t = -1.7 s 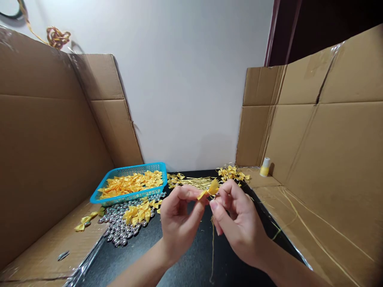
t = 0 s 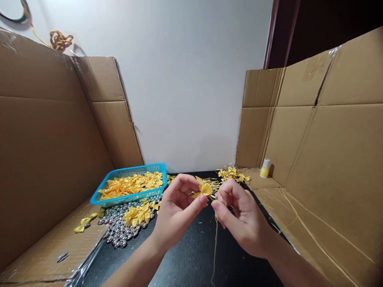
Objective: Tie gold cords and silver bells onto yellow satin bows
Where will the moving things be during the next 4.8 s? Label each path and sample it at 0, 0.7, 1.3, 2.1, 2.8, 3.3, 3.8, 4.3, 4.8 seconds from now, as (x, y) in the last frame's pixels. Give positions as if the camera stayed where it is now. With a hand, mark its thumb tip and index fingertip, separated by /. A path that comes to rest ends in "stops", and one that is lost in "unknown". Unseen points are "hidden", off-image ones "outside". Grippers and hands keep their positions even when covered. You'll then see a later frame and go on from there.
yellow satin bow: (203, 190) (206, 193) (203, 196) (205, 198) (206, 194) (208, 197) (206, 206) (208, 199) (208, 196)
thin gold cord: (216, 235) (216, 233) (215, 233) (214, 233) (214, 228) (216, 232) (212, 234) (212, 230) (210, 224)
left hand: (207, 195)/(199, 188) (206, 199)/(204, 185) (204, 199)/(207, 185) (204, 200)/(209, 186) (207, 202)/(213, 184) (200, 196)/(205, 188) (206, 208)/(210, 201) (208, 203)/(210, 194) (209, 201)/(211, 190)
right hand: (215, 203)/(227, 211) (213, 203)/(224, 207) (211, 203)/(223, 207) (212, 202)/(223, 207) (211, 196)/(221, 201) (216, 204)/(228, 209) (211, 209)/(217, 214) (209, 199)/(211, 198) (211, 193)/(211, 199)

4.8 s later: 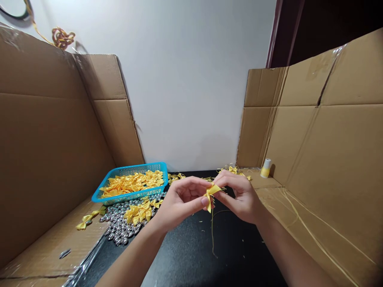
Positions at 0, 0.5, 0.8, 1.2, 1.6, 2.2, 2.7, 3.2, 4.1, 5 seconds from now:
yellow satin bow: (210, 195) (208, 189) (206, 182) (204, 182) (203, 189) (212, 209) (211, 226) (204, 230) (203, 227) (200, 228)
thin gold cord: (212, 223) (208, 221) (207, 213) (204, 214) (206, 206) (241, 174) (229, 190) (209, 209) (208, 206) (203, 208)
pink thread snips: hidden hidden hidden hidden (222, 196) (222, 196) (222, 196) (224, 193) (228, 187) (210, 233)
left hand: (211, 200)/(212, 189) (210, 192)/(209, 184) (207, 189)/(210, 181) (209, 187)/(211, 180) (206, 194)/(208, 188) (212, 211)/(217, 208) (209, 239)/(218, 229) (208, 226)/(208, 223) (208, 231)/(206, 226) (207, 232)/(200, 231)
right hand: (213, 192)/(213, 198) (212, 187)/(209, 185) (211, 187)/(206, 189) (208, 181)/(207, 186) (216, 171)/(215, 175) (265, 147)/(268, 147) (243, 152)/(242, 153) unknown

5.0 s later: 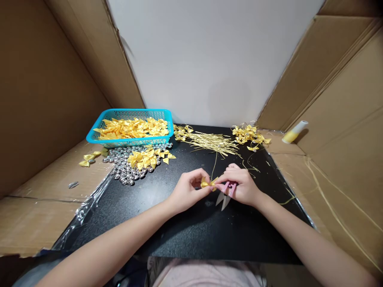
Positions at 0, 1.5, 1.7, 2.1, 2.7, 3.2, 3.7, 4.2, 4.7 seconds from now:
yellow satin bow: (208, 184) (213, 186) (212, 187) (211, 188) (212, 187) (212, 187) (208, 176) (210, 175) (221, 157)
thin gold cord: (215, 165) (216, 165) (216, 165) (215, 165) (215, 165) (215, 164) (216, 162) (219, 158) (232, 141)
pink thread snips: (226, 195) (226, 176) (226, 177) (224, 177) (223, 177) (224, 177) (236, 152) (243, 153) (250, 156)
left hand: (217, 189)/(209, 187) (212, 179)/(212, 182) (213, 178)/(212, 182) (214, 178)/(212, 181) (213, 179)/(213, 182) (213, 179)/(212, 182) (207, 173)/(207, 173) (217, 177)/(210, 172) (228, 159)/(223, 148)
right hand: (214, 186)/(215, 187) (224, 178)/(232, 182) (223, 180)/(230, 183) (221, 180)/(227, 182) (220, 179)/(225, 182) (221, 179)/(227, 182) (236, 153)/(236, 154) (238, 151)/(236, 153) (242, 118)/(245, 115)

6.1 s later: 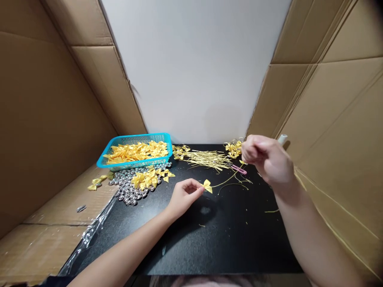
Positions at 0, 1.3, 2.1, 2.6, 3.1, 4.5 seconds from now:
yellow satin bow: (207, 187) (202, 183) (200, 182) (200, 187) (246, 219) (206, 203)
thin gold cord: (229, 177) (225, 171) (205, 188) (215, 173) (251, 182) (223, 180)
left hand: (205, 188)/(202, 192) (201, 184)/(197, 181) (200, 184)/(194, 181) (199, 188)/(198, 188) (165, 176)/(166, 178) (234, 146)/(228, 141)
right hand: (250, 138)/(256, 160) (246, 153)/(252, 153) (211, 172)/(213, 174) (237, 150)/(240, 153) (256, 138)/(257, 139) (225, 153)/(232, 154)

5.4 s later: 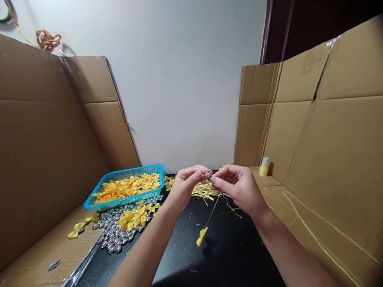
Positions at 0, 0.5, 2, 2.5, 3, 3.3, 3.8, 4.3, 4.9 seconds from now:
yellow satin bow: (202, 236) (233, 247) (211, 233) (205, 228) (212, 240) (210, 233) (204, 238) (208, 236) (206, 233)
thin gold cord: (214, 208) (222, 214) (210, 207) (215, 216) (227, 232) (225, 216) (220, 248) (217, 257) (218, 249)
small silver bell: (208, 175) (204, 183) (211, 237) (202, 230) (206, 240) (208, 245) (210, 253) (212, 265) (213, 265)
left hand: (206, 175)/(208, 175) (204, 181)/(203, 184) (200, 203)/(204, 198) (205, 229)/(209, 225) (216, 252)/(214, 236) (210, 237)/(207, 245) (202, 232)/(198, 235) (208, 237)/(205, 238) (207, 236)/(203, 235)
right hand: (207, 184)/(213, 183) (201, 193)/(207, 188) (205, 172)/(206, 173) (217, 197)/(218, 198) (230, 201)/(231, 204) (242, 193)/(243, 195) (221, 225)/(222, 232) (214, 234)/(213, 240) (216, 229)/(217, 235)

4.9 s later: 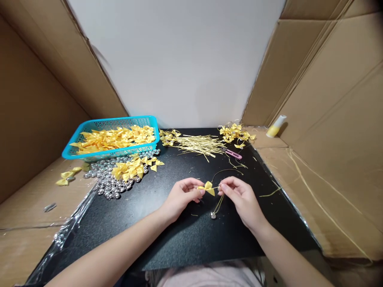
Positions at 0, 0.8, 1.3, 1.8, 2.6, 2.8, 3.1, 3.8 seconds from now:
thin gold cord: (220, 203) (217, 221) (205, 214) (206, 213) (213, 209) stops
left hand: (208, 191)/(203, 189) (210, 194)/(206, 197) (206, 191)/(207, 192) (209, 194)/(209, 198) (213, 196)/(206, 198) stops
right hand: (219, 186)/(219, 191) (214, 197)/(221, 209) (210, 194)/(207, 196) (211, 197)/(209, 199) (218, 197)/(219, 205) (218, 196)/(219, 204) (217, 196)/(217, 203) (216, 195)/(216, 202)

